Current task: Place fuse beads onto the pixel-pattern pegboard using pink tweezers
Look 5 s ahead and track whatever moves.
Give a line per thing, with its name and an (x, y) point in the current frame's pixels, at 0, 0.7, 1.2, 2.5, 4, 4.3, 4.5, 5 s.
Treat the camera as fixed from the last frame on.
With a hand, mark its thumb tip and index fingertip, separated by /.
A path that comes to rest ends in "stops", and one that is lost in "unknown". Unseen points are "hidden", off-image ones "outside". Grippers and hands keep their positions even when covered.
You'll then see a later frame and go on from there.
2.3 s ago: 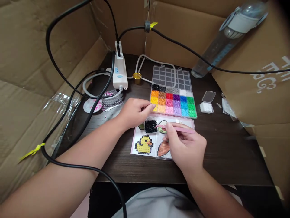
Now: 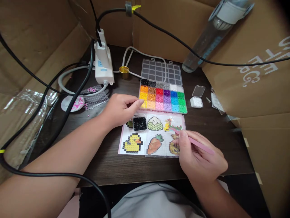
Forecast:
pink tweezers: (193, 141) (167, 124) (185, 125) (188, 137) hidden (210, 121) (198, 123) (193, 122)
right hand: (181, 134)/(176, 136) (157, 120)/(154, 125) (174, 120)/(171, 125) (178, 133)/(175, 132) unknown

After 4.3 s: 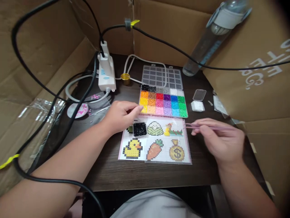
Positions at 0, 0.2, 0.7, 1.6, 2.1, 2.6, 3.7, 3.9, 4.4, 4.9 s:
pink tweezers: (211, 127) (199, 128) (193, 127) (193, 127) (192, 99) (176, 93) (190, 128) (190, 128) (190, 128) (190, 99)
right hand: (198, 127)/(196, 128) (190, 129)/(187, 129) (184, 127)/(181, 129) (184, 126)/(181, 128) (187, 98)/(183, 101) (167, 93)/(164, 94) (180, 127)/(177, 129) (181, 127)/(177, 129) (181, 127)/(177, 129) (180, 99)/(174, 104)

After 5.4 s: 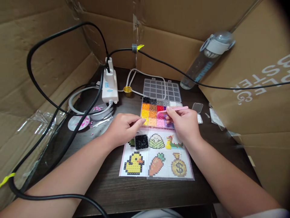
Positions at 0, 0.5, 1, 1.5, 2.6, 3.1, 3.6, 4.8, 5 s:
pink tweezers: (173, 110) (194, 143) (193, 141) (192, 141) (174, 109) (192, 139) (191, 138) (161, 113) (165, 112)
right hand: (168, 106)/(166, 112) (186, 141)/(182, 144) (183, 140)/(180, 141) (183, 141)/(179, 141) (167, 108)/(164, 109) (182, 139)/(179, 141) (183, 137)/(179, 140) (153, 113)/(151, 117) (158, 110)/(157, 115)

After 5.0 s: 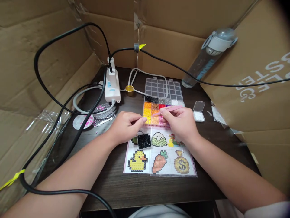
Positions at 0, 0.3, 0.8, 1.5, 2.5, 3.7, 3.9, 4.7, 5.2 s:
pink tweezers: (167, 110) (194, 128) (195, 137) (191, 119) (195, 136) (167, 112) (175, 111) (193, 133) (192, 134)
right hand: (161, 109)/(159, 113) (186, 126)/(183, 130) (185, 135)/(182, 138) (180, 119)/(176, 123) (186, 136)/(181, 138) (159, 112)/(157, 114) (164, 113)/(162, 113) (184, 134)/(181, 135) (184, 135)/(181, 137)

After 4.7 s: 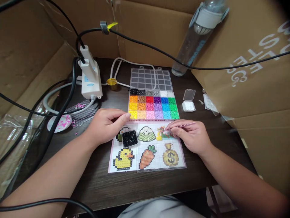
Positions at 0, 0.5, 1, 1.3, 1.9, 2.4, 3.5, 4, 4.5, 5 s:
pink tweezers: (179, 127) (179, 127) (165, 108) (147, 107) (178, 128) (176, 127) (150, 106) (179, 128) (176, 128) (176, 129)
left hand: (130, 116)/(126, 125) (130, 116)/(127, 125) (129, 118)/(123, 129) (129, 118)/(123, 130) (129, 117)/(122, 129) (130, 118)/(125, 127) (129, 118)/(124, 129) (129, 117)/(124, 127) stops
right hand: (171, 128)/(167, 130) (170, 129)/(167, 131) (157, 110)/(155, 117) (139, 106)/(139, 111) (171, 128)/(168, 130) (168, 129)/(166, 131) (142, 105)/(142, 111) (170, 128)/(166, 129) (168, 130)/(165, 132) (167, 129)/(164, 132)

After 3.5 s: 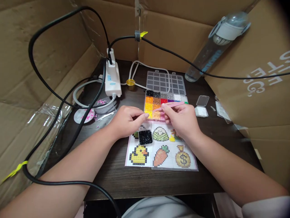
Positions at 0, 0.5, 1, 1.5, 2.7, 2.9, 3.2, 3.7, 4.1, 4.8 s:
pink tweezers: (169, 106) (196, 129) (192, 129) (192, 130) (191, 112) (196, 129) (195, 131) (194, 131) (188, 112) (196, 130)
right hand: (161, 105)/(159, 110) (186, 128)/(182, 129) (184, 130)/(181, 132) (183, 130)/(179, 132) (180, 113)/(177, 117) (187, 129)/(184, 131) (185, 132)/(181, 134) (183, 132)/(179, 134) (178, 111)/(173, 115) (187, 129)/(183, 131)

